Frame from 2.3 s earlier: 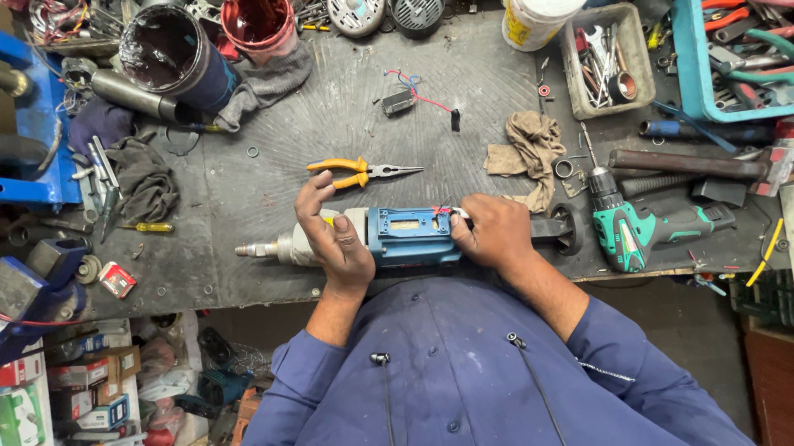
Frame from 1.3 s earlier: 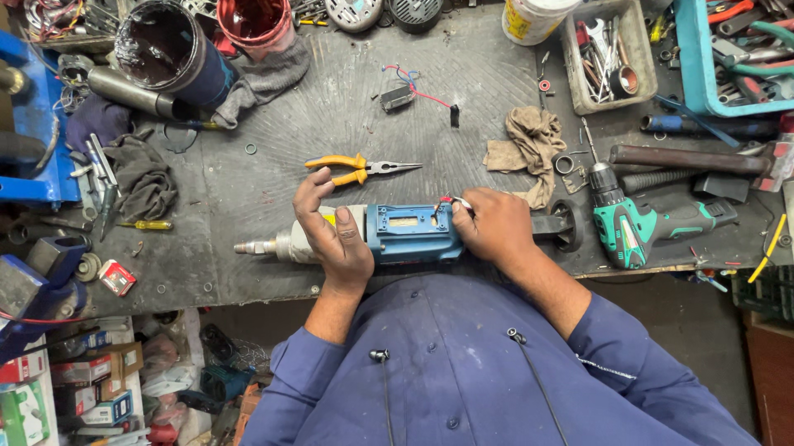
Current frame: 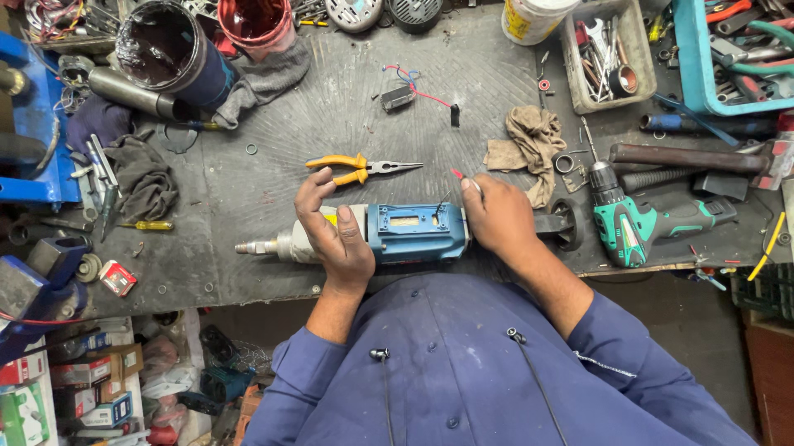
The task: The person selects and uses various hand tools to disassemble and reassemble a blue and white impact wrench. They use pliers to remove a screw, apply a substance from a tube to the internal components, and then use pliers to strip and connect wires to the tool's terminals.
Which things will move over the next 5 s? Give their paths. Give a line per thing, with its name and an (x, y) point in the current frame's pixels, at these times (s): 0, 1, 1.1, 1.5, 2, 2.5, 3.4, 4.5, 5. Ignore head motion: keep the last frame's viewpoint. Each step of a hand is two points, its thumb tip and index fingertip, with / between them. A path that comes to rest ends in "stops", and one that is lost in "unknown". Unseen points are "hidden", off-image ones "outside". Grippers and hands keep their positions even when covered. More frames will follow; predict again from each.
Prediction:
beige rag: (530, 146) (537, 137) (563, 134) (527, 148) (443, 193) (443, 183) (508, 147) (511, 139) (603, 58)
left hand: (344, 208)/(331, 184) (349, 199)/(340, 181) (350, 199)/(341, 181) (351, 199)/(345, 182) (353, 200)/(350, 185) (434, 219)/(398, 153) (438, 238)/(395, 151) (439, 239)/(401, 150) (440, 248)/(410, 158)
right hand: (465, 186)/(476, 196) (580, 114)/(575, 128) (619, 101)/(602, 116) (538, 147)/(536, 126) (457, 207)/(438, 187) (466, 200)/(452, 196) (523, 166)/(526, 132) (522, 140)/(511, 109) (622, 80)/(617, 64)

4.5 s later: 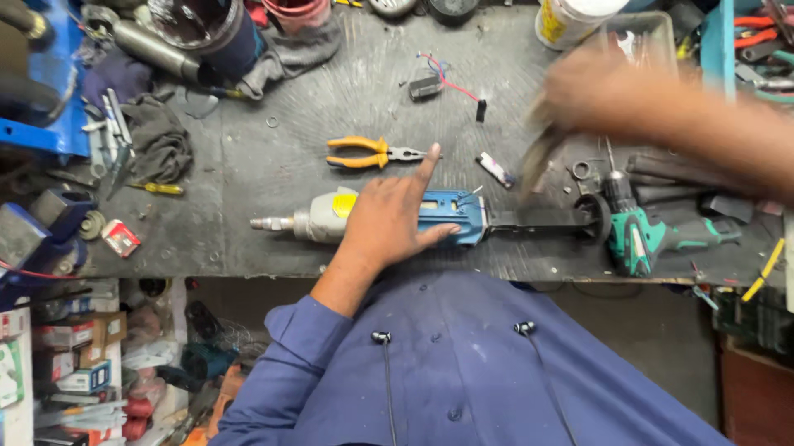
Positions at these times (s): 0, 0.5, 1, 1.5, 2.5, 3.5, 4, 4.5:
blue and grey impact wrench: (428, 216) (430, 219) (440, 225) (443, 252) (429, 263) (432, 212) stops
small glue tube: (495, 170) (495, 170) (495, 170) (537, 168) (517, 249) (507, 126) (490, 125) (495, 133)
beige rag: (541, 142) (650, 74) (553, 168) (540, 180) stops
black switch with red and blue wires: (424, 88) (424, 88) (424, 88) (424, 88) (424, 88) (424, 88) (434, 94) (449, 219)
piece of black tape: (481, 110) (481, 110) (481, 110) (481, 110) (481, 110) (481, 110) (467, 143) (425, 209)
left hand: (458, 234)/(432, 142) (457, 243)/(439, 151) (453, 250)/(446, 171) (428, 286)/(457, 224) (397, 296)/(420, 238) (408, 145)/(398, 123) (451, 44)/(445, 38) (416, 168)/(425, 133)
right hand: (550, 144)/(542, 114) (660, 96)/(659, 80) (518, 183)/(530, 171) (519, 175)/(537, 156) (512, 242)/(522, 232) (503, 133)/(505, 110) (505, 138)/(511, 118) (425, 234)/(442, 192)

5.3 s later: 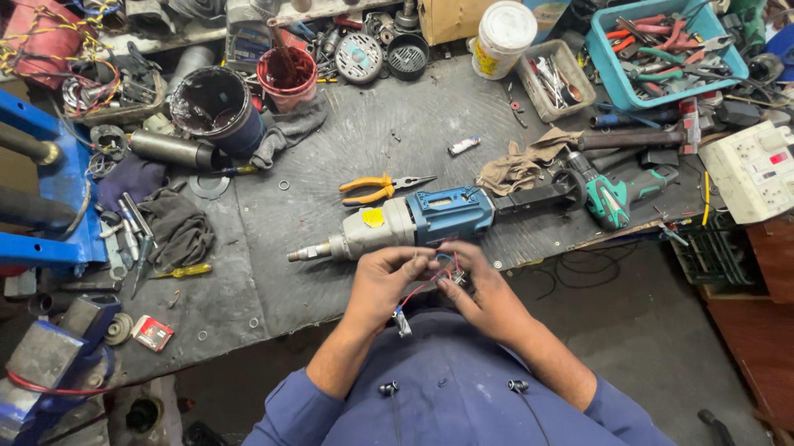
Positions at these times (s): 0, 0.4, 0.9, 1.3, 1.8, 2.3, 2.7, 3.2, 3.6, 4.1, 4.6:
yellow-handled needle-nose pliers: (390, 186) (390, 186) (391, 184) (379, 188) (426, 207) (471, 224) (471, 235) (372, 208) (347, 205) (466, 215) (464, 233)
black switch with red and blue wires: (454, 275) (454, 285) (460, 266) (480, 250) (498, 251) (502, 254) (490, 251) (491, 247) (498, 230) (504, 237) (495, 241)
piece of black tape: (403, 325) (406, 340) (444, 346) (497, 323) (571, 315) (540, 317) (541, 318) (538, 323) (548, 299) (550, 229) (519, 228)
left hand: (425, 261)/(433, 252) (421, 280)/(418, 273) (363, 200)/(377, 181) (357, 196)/(365, 179) (426, 230)/(427, 212) (443, 253)/(454, 187) (449, 244)/(451, 207) (399, 214)/(405, 223) (361, 212)/(344, 198) (435, 213)/(456, 180) (444, 235)/(455, 216)
right hand: (442, 285)/(444, 249) (443, 295)/(447, 280) (463, 280)/(463, 274) (477, 252)/(476, 256) (502, 247)/(501, 253) (493, 254)/(489, 241) (495, 260)/(496, 246) (498, 251)/(495, 247) (506, 239)/(503, 231) (510, 226)/(500, 220) (500, 236)/(488, 227)

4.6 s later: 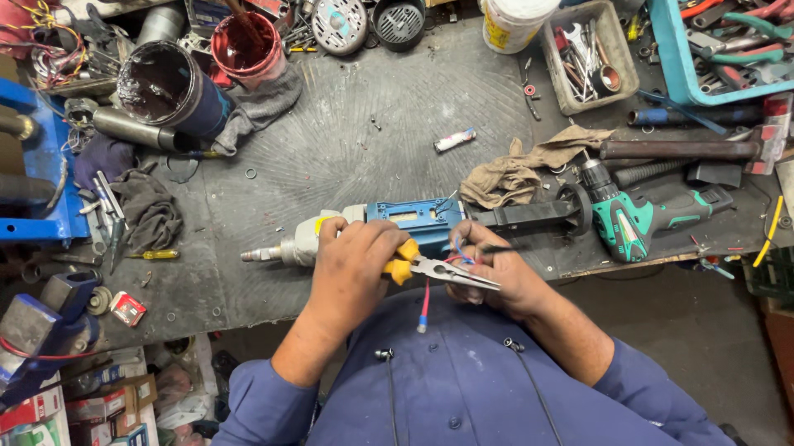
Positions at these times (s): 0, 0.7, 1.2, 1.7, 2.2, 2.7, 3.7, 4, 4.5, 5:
yellow-handled needle-nose pliers: (411, 261) (395, 271) (407, 270) (412, 271) (409, 278) (311, 259) (368, 299) (356, 326) (135, 318) (191, 266)
black switch with red and blue wires: (465, 261) (462, 264) (467, 263) (464, 284) (463, 291) (474, 243) (479, 265) (468, 277) (463, 276) (446, 302)
piece of black tape: (496, 249) (462, 335) (493, 296) (481, 363) (473, 370) (451, 351) (410, 316) (355, 301) (275, 280) (210, 262)
left hand: (393, 257)/(405, 239) (405, 297)/(395, 281) (415, 287)/(407, 265) (394, 285)/(402, 246) (392, 290)/(399, 256) (349, 269)/(348, 266) (404, 321)/(400, 300) (385, 315)/(372, 306) (161, 281)/(149, 291) (212, 263)/(198, 262)
right hand: (459, 267)/(454, 248) (441, 269)/(444, 256) (448, 269)/(452, 269) (449, 285)/(447, 278) (447, 289)/(445, 284) (457, 254)/(456, 235) (451, 267)/(464, 245) (438, 278)/(450, 257) (440, 273)/(446, 259) (457, 292)/(443, 279)

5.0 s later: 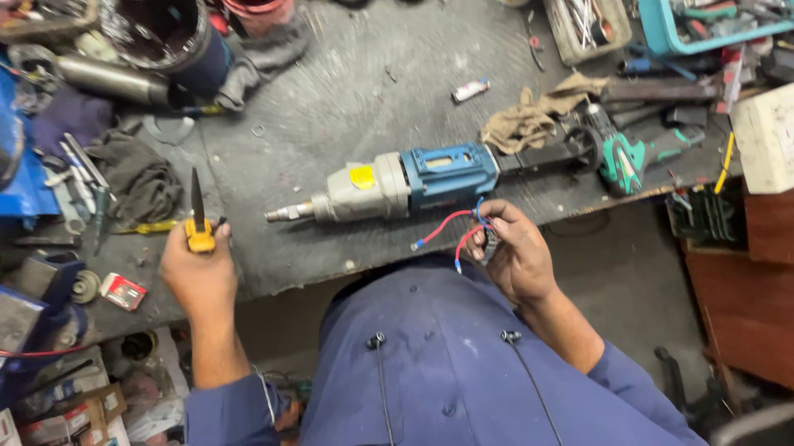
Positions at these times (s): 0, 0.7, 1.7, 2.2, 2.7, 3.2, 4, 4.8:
yellow-handled needle-nose pliers: (200, 232) (304, 230) (385, 218) (422, 222) (460, 225) (394, 180) (474, 186) (459, 213)
black switch with red and blue wires: (488, 235) (455, 258) (437, 260) (462, 233) (500, 203) (526, 199) (501, 203) (508, 213)
piece of black tape: (222, 225) hidden (260, 226) stops
left hand: (223, 228)/(208, 228) (339, 242)/(346, 230) (425, 227)/(398, 215) (451, 231)/(440, 202) (479, 227)/(484, 200) (437, 166)/(431, 151) (451, 189)/(475, 144) (468, 233)/(462, 218)
right hand: (499, 223)/(481, 216) (443, 273)/(443, 251) (446, 245)/(441, 241) (479, 209)/(468, 209) (520, 179)/(510, 175) (523, 190)/(520, 185) (500, 204)/(497, 184) (486, 244)/(480, 206)

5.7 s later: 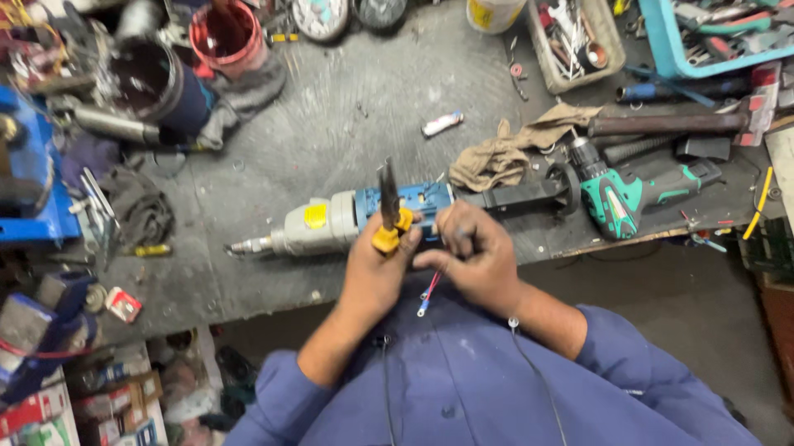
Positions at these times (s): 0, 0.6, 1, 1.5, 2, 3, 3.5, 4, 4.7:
yellow-handled needle-nose pliers: (392, 225) (392, 232) (382, 228) (373, 227) (377, 221) (405, 254) (414, 251) (405, 248) (238, 191)
black switch with red and blue wires: (454, 248) (451, 236) (462, 245) (444, 253) (430, 249) (441, 264) (445, 268) (446, 265) (435, 264)
left hand: (418, 232)/(412, 218) (420, 239)/(418, 233) (418, 239)/(408, 223) (409, 234)/(397, 219) (368, 231)/(367, 176) (418, 277)/(417, 261) (417, 258)/(422, 232) (421, 251)/(420, 237) (269, 207)/(233, 187)
right hand: (415, 259)/(466, 248) (430, 262)/(464, 242) (429, 252)/(456, 226) (439, 234)/(420, 246) (434, 248)/(425, 235) (404, 288)/(416, 244) (402, 259)/(441, 252) (410, 254)/(440, 259) (438, 245)/(427, 248)

